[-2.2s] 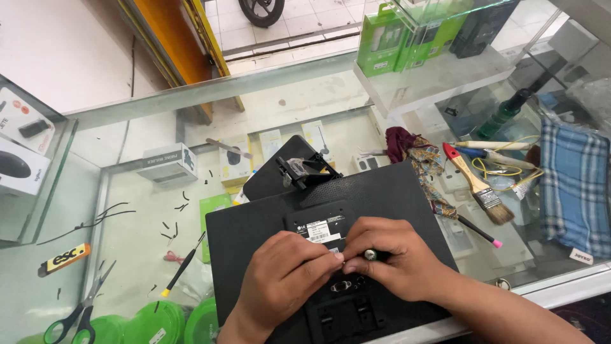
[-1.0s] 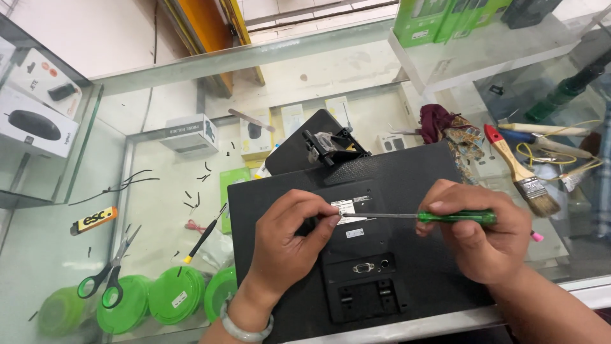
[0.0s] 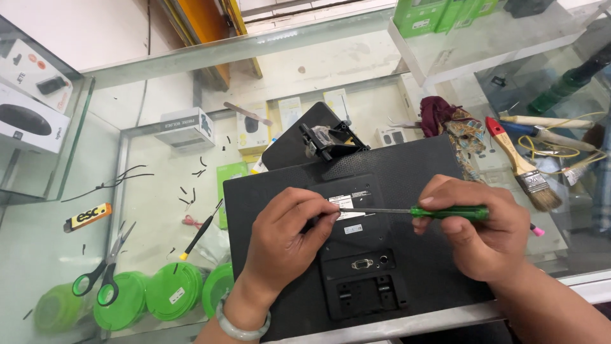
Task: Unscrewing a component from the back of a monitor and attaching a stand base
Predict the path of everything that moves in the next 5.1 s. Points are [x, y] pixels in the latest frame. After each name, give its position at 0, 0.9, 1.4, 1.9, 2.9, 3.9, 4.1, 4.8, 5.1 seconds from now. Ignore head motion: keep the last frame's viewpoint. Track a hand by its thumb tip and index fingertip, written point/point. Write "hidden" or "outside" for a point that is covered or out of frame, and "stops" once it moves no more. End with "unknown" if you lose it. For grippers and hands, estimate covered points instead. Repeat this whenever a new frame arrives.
green-handled screwdriver: [418, 211] [444, 216] [416, 245] [413, 248] [413, 247] [414, 267] [413, 267] [407, 269] [405, 270]
left hand: [333, 211]/[333, 209] [320, 197]/[315, 192] [327, 201]/[324, 196] [328, 202]/[325, 196] [329, 203]/[327, 197] [331, 205]/[328, 199] [331, 205]/[328, 198] [350, 229]/[346, 223] [352, 231]/[359, 226]
right hand: [449, 223]/[428, 205] [484, 216]/[453, 206] [408, 257]/[404, 252] [404, 260]/[399, 254] [405, 258]/[400, 252] [407, 283]/[398, 270] [407, 283]/[398, 270] [398, 293]/[395, 272] [394, 295]/[393, 269]

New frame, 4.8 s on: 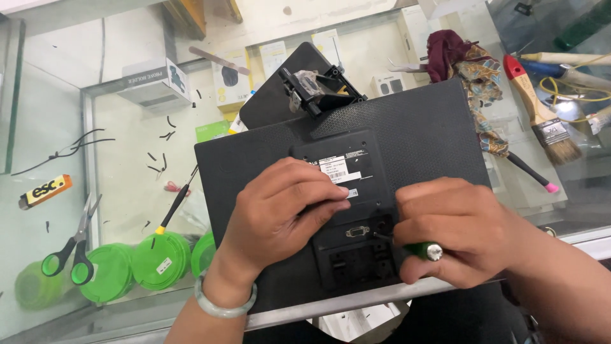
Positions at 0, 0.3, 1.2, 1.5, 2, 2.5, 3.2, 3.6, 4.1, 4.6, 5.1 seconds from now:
green-handled screwdriver: [412, 247] [410, 247] [406, 244] [399, 246] [407, 253] [392, 243] [392, 255] [399, 244] [394, 250] [379, 254] [392, 260]
left hand: [346, 200]/[340, 194] [348, 201]/[356, 195] [371, 253]/[368, 242] [375, 286]/[362, 266] [396, 290]/[378, 288] [378, 263]/[369, 263] [381, 270]/[367, 266] [391, 276]/[383, 269] [381, 268]/[374, 264] [374, 262]/[364, 266] [393, 278]/[379, 274]
right hand: [403, 276]/[398, 248] [398, 276]/[395, 245] [374, 266]/[400, 237] [373, 276]/[388, 240] [391, 256]/[411, 249] [397, 246]/[372, 196] [390, 262]/[370, 255] [391, 253]/[385, 241] [387, 252]/[386, 257] [389, 269]/[360, 242] [373, 256]/[386, 252]

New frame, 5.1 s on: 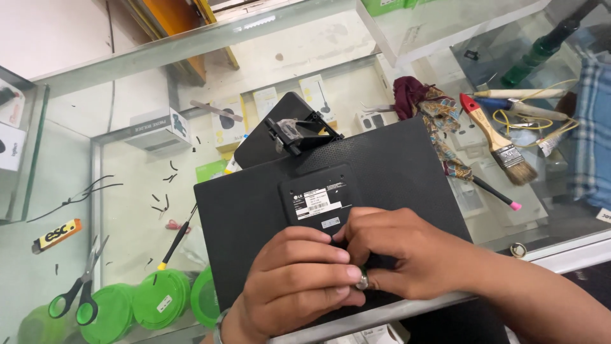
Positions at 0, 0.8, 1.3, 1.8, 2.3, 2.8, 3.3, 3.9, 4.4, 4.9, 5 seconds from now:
left hand: [364, 295]/[349, 291] [363, 285]/[353, 291] [353, 281]/[349, 281] [356, 281]/[349, 281] [313, 238]/[295, 244] [312, 234]/[293, 238] [310, 231]/[293, 238] [302, 226]/[285, 234] [309, 228]/[291, 235] stops
right hand: [346, 276]/[358, 272] [348, 274]/[357, 276] [355, 282]/[351, 262] [363, 279]/[336, 252] [356, 271]/[343, 256] [380, 292]/[346, 289] [393, 267]/[350, 275] [371, 267]/[358, 254] [394, 273]/[347, 281] [370, 272]/[356, 269] [383, 266]/[354, 269]

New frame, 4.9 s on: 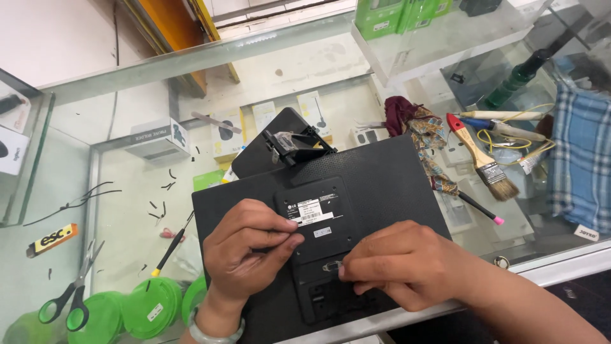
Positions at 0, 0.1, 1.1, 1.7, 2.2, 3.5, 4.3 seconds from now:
green-handled screwdriver: hidden hidden hidden [368, 280] [367, 253] [453, 137] hidden
left hand: [301, 235]/[284, 241] [301, 235]/[284, 241] [303, 239]/[285, 245] [303, 241]/[284, 246] [335, 283]/[326, 269] [218, 180]/[197, 184] [209, 188]/[208, 225]
right hand: [356, 279]/[342, 275] [367, 272]/[340, 274] [376, 247]/[351, 264] [345, 288]/[354, 277] [340, 274]/[332, 259] [446, 146]/[456, 147] [418, 147]/[425, 168]

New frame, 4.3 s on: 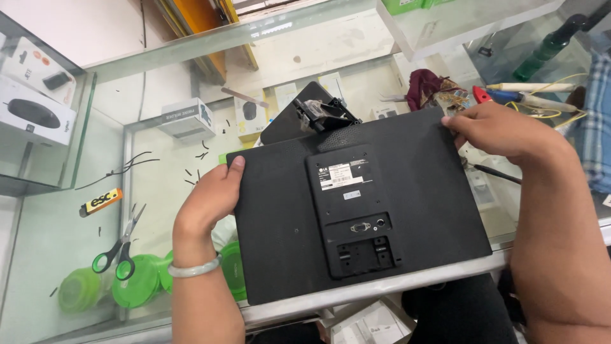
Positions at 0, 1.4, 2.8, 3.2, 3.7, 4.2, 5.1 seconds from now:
black LG monitor: [351, 201] [385, 155] [174, 67] [175, 75] [171, 75] [179, 76] [182, 75]
black monitor stand base: [307, 115] hidden [315, 142] [311, 143] [310, 145] [323, 157] [317, 167]
left hand: [240, 156]/[239, 191] [226, 215]/[245, 167] [178, 174]/[162, 142] [178, 167]/[168, 141] [173, 166]/[162, 140] [178, 164]/[167, 138] [177, 163]/[166, 135]
right hand: [442, 117]/[448, 140] [568, 31]/[544, 43] [331, 139]/[352, 121] [332, 143]/[344, 112] [312, 149]/[332, 101] [335, 153]/[335, 120] [326, 131]/[316, 122]

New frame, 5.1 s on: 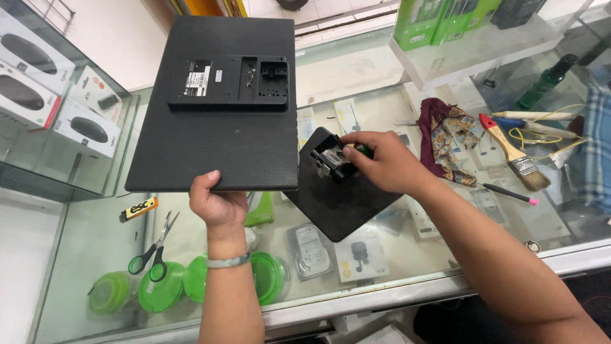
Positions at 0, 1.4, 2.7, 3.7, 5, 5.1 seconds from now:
black LG monitor: [221, 99] [235, 97] [290, 113] [277, 111] [285, 110] [284, 110]
green-handled screwdriver: [363, 150] [398, 130] [413, 130] [403, 132] [391, 142] [390, 142]
black monitor stand base: [341, 180] [358, 152] [384, 141] [377, 140] [374, 145] [373, 145]
left hand: [213, 175]/[204, 150] [226, 181]/[219, 155] [275, 198]/[249, 159] [277, 204]/[243, 170] [289, 206]/[270, 180] [288, 207]/[268, 180]
right hand: [348, 149]/[339, 141] [382, 125]/[374, 116] [401, 121]/[401, 117] [391, 126]/[392, 118] [368, 142]/[376, 117] [366, 144]/[375, 119]

